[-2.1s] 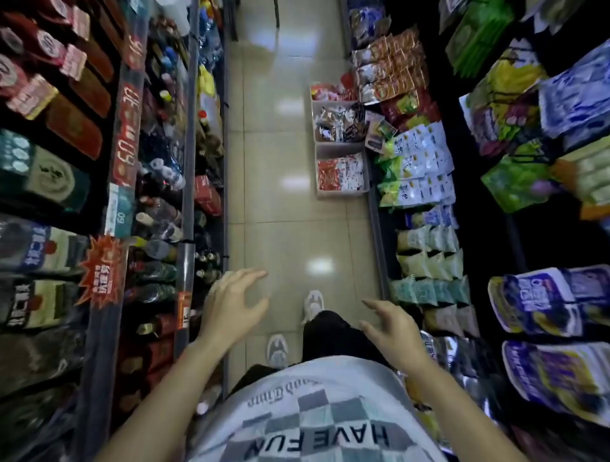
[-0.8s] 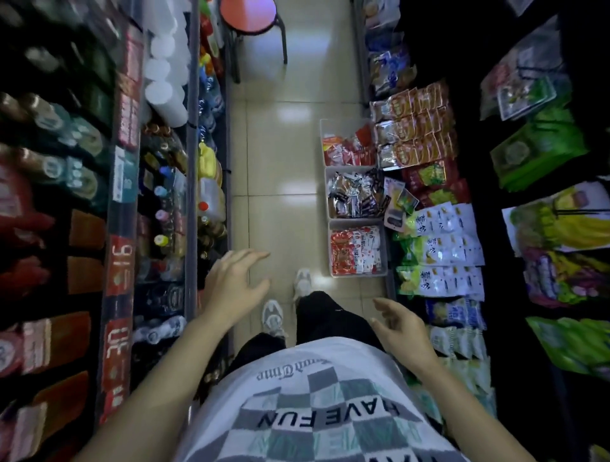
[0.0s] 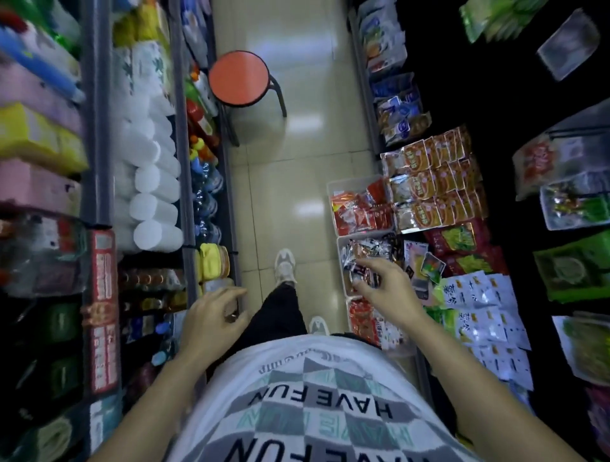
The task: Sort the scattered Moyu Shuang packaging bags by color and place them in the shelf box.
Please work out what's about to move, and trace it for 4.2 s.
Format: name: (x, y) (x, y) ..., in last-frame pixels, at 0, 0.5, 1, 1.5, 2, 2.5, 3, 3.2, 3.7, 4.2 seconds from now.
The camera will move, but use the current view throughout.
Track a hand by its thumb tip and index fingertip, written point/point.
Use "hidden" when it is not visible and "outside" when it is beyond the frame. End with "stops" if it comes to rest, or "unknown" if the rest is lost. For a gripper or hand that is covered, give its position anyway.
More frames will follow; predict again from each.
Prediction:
left hand: (245, 314)/(244, 297) (243, 130)/(244, 126) (253, 32)/(253, 33) outside outside outside (373, 46)/(385, 40) (376, 37)/(375, 38) (379, 22)/(378, 22) (386, 15)/(391, 14)
right hand: (354, 282)/(357, 260) (362, 177)/(367, 167) (367, 42)/(372, 36) outside outside (382, 5)/(390, 6) (357, 72)/(370, 67) (359, 74)/(371, 68) (373, 40)/(387, 38) (385, 39)/(386, 40)

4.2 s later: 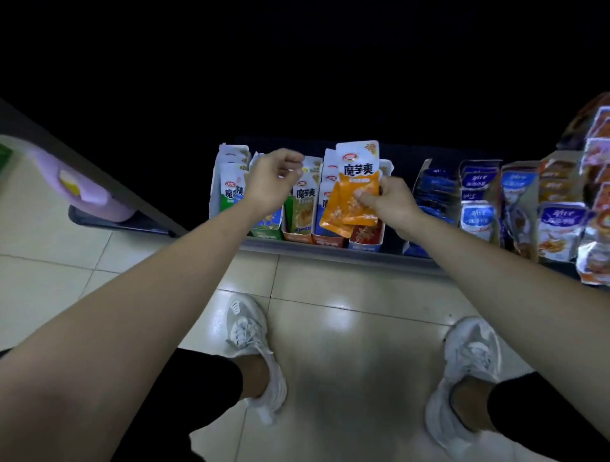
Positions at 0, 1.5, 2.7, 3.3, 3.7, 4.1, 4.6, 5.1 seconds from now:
orange snack packets: (356, 189) (365, 195) (394, 265) (402, 266) (401, 267) (395, 265) (392, 263) (383, 250)
yellow-green snack packet: (302, 204) (307, 189) (386, 222) (391, 221) (392, 223) (388, 220) (387, 218) (392, 202)
green snack packet: hidden hidden (400, 250) (372, 198) (374, 198) (372, 196) (373, 194) (372, 187)
blue snack packet: (325, 205) (325, 205) (325, 205) (339, 218) (339, 214) (340, 221) (339, 215) (322, 188)
left hand: (298, 171)/(299, 159) (285, 167)/(281, 175) (331, 195)/(327, 169) (340, 226)/(331, 221) (344, 223)/(329, 215) (333, 223)/(327, 224) (321, 214)/(318, 214) (282, 165)/(278, 167)
right hand: (357, 190)/(356, 190) (365, 188)/(361, 180) (380, 228)/(387, 212) (385, 224)/(394, 209) (384, 227)/(395, 210) (381, 224)/(393, 208) (382, 222)/(391, 206) (382, 206)/(391, 191)

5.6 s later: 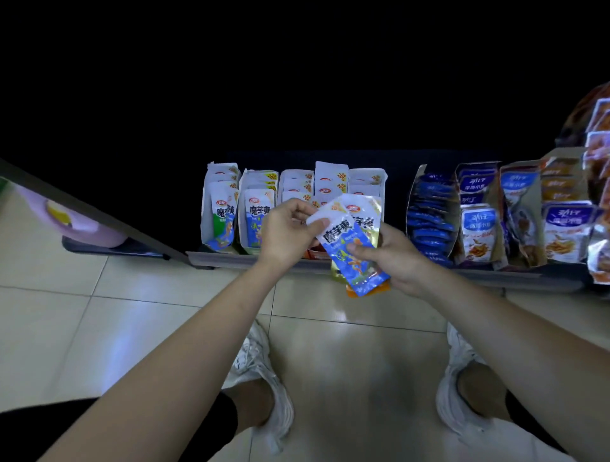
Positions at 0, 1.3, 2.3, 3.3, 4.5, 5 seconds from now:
orange snack packets: (367, 291) (389, 274) (394, 273) (332, 251) (205, 260) (228, 269)
yellow-green snack packet: (360, 217) (391, 208) (397, 206) (346, 175) (186, 218) hidden
blue snack packet: (350, 248) (368, 232) (373, 231) (322, 200) (211, 204) (234, 213)
red snack packet: hidden (280, 172) (327, 226) (327, 226) (327, 226) hidden
red snack packet: (333, 214) (333, 214) (322, 230) hidden (307, 234) (307, 234)
blue snack packet: hidden (284, 206) (284, 206) (284, 206) (247, 196) (211, 236)
left hand: (320, 217)/(314, 215) (251, 156)/(250, 159) (320, 226)/(312, 230) (326, 210)/(328, 206) (210, 214)/(203, 208) (240, 215)/(245, 213)
right hand: (345, 248)/(349, 233) (366, 229)/(378, 216) (372, 229)/(385, 213) (320, 197)/(326, 186) (283, 169)/(290, 171) (265, 198)/(269, 198)

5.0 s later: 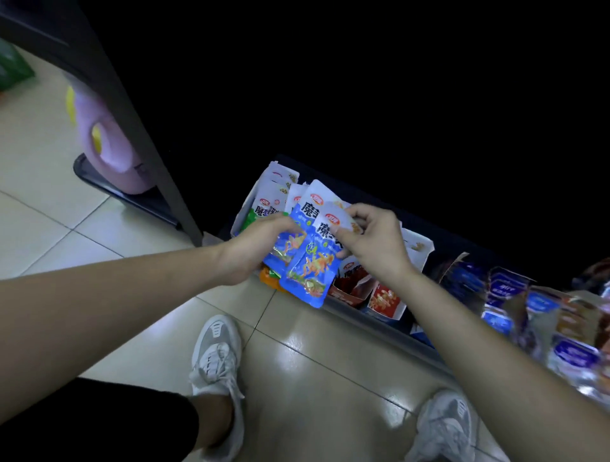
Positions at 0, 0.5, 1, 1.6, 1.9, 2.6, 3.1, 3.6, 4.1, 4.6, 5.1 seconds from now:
green snack packet: (247, 179) (243, 179) (245, 181) (248, 181) (243, 176) (226, 170) (252, 180) (221, 169) stops
blue snack packet: (298, 226) (253, 195) (257, 196) (259, 195) (254, 191) (239, 182) (265, 190) (234, 179) (230, 183) stops
blue snack packet: (317, 255) (264, 226) (257, 228) (258, 230) (255, 226) (242, 214) (274, 217) (244, 179) (226, 183) stops
blue snack packet: (297, 236) (297, 236) (297, 236) (297, 236) (297, 236) (294, 234) (318, 230) (257, 218) (251, 221) stops
orange snack packet: (324, 253) (324, 253) (323, 256) (328, 254) (326, 257) (315, 263) stops
red snack packets: hidden hidden hidden hidden hidden hidden hidden (292, 238) (289, 243) (309, 249) (293, 238)
left hand: (307, 232)/(307, 230) (265, 225)/(251, 208) (268, 227)/(253, 209) (269, 229)/(255, 210) (266, 224)/(250, 206) (252, 217)/(234, 201) (271, 222)/(269, 210) (256, 218)/(239, 199) (248, 219)/(229, 201) stops
right hand: (334, 225)/(338, 227) (333, 242)/(341, 215) (331, 250)/(335, 233) (350, 252)/(345, 253) (349, 241)/(343, 241) (305, 217)/(311, 215) (339, 208)/(339, 206) (306, 210)/(314, 201) (296, 238)/(298, 230) (339, 250)/(322, 243) (294, 233)/(302, 212)

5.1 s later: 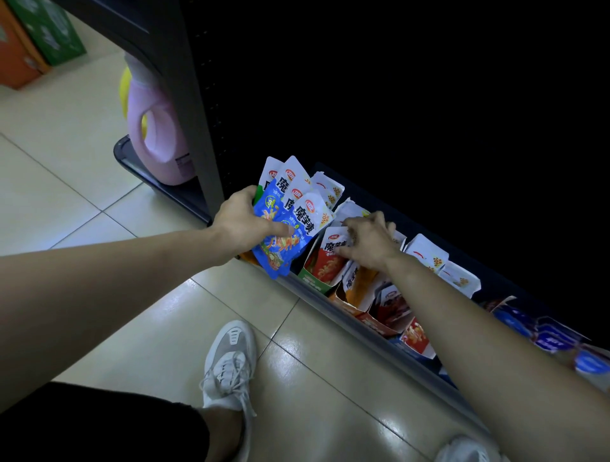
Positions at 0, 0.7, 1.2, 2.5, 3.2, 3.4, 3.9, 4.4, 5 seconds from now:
green snack packet: (268, 177) (274, 174) (296, 169) hidden hidden hidden hidden hidden hidden
blue snack packet: (279, 189) (285, 188) (307, 186) (391, 273) (359, 264) (366, 260) (356, 264) (349, 261) (342, 259)
blue snack packet: (293, 197) (299, 198) (322, 194) hidden hidden hidden hidden hidden hidden
blue snack packet: (295, 231) (299, 232) (326, 232) (438, 330) (398, 309) (409, 309) (397, 310) (390, 307) (380, 303)
red snack packets: (331, 255) (348, 278) (416, 264) (573, 262) (532, 281) (526, 269) (507, 282) (479, 267) (459, 255)
blue snack packet: hidden (348, 260) (356, 243) (467, 303) (461, 307) (456, 300) (417, 304) (359, 390) (359, 390)
yellow-green snack packet: hidden hidden hidden (510, 235) (476, 259) (475, 249) (465, 296) (451, 289) (438, 287)
left hand: (293, 230)/(274, 208) (297, 231)/(279, 206) (321, 230)/(302, 203) (415, 314)/(398, 292) (382, 298)/(368, 278) (389, 297)/(377, 277) (376, 296)/(367, 276) (372, 295)/(361, 277) (365, 293)/(351, 274)
right hand: (331, 249)/(341, 227) (403, 277)/(375, 264) (458, 269)/(455, 261) (590, 297)/(579, 283) (547, 307)/(556, 302) (543, 296)/(546, 292) (522, 305)/(520, 303) (506, 281)/(503, 271) (485, 261)/(483, 257)

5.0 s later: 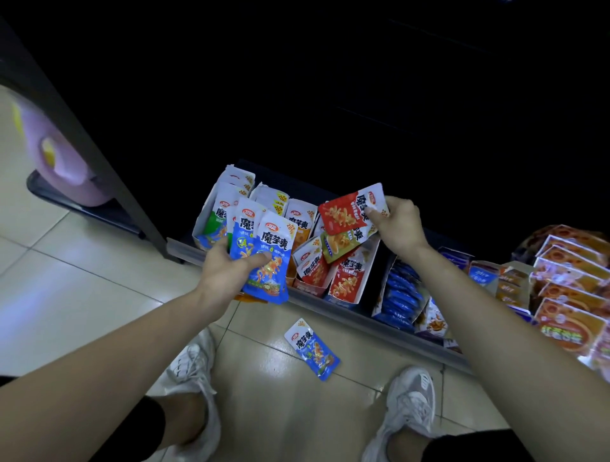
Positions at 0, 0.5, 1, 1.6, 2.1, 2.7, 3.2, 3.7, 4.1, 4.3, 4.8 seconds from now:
orange snack packets: hidden hidden hidden hidden hidden hidden hidden (276, 333) (303, 339) (300, 327) (282, 323)
yellow-green snack packet: hidden hidden hidden hidden hidden hidden hidden hidden (312, 291) (317, 274) (300, 276)
green snack packet: hidden hidden (220, 188) (200, 200) (100, 179) (114, 187) (205, 230) (291, 271) (298, 264) (291, 255) (276, 258)
blue snack packet: (245, 231) (248, 213) (235, 203) (216, 212) (123, 185) (135, 193) (232, 244) (310, 282) (331, 287) (336, 284) (389, 265)
blue snack packet: (271, 255) (272, 244) (258, 240) (240, 242) (158, 212) (167, 223) (254, 276) (320, 302) (344, 310) (351, 310) (395, 292)
red snack packets: (352, 210) (334, 224) (329, 240) (322, 245) stops
yellow-green snack packet: (347, 241) (338, 251) (341, 238) (344, 220) (256, 183) (221, 216) stops
left hand: (271, 254)/(257, 242) (271, 245)/(256, 229) (256, 241)/(245, 220) (238, 239)/(220, 224) (158, 212)/(130, 198) (165, 223)/(142, 208) (253, 279)/(250, 250) (308, 290)/(299, 267) (316, 273)/(319, 271) (307, 263)/(314, 260) (290, 263)/(296, 263)
right hand: (368, 209)/(369, 207) (352, 225)/(355, 232) (349, 249)/(341, 237) (367, 203)/(368, 212) (280, 166)/(280, 165) (233, 199)/(238, 179) (251, 250)/(250, 237) (318, 284)/(303, 278) (350, 288)/(338, 278) (358, 291)/(345, 283) (392, 277)/(402, 273)

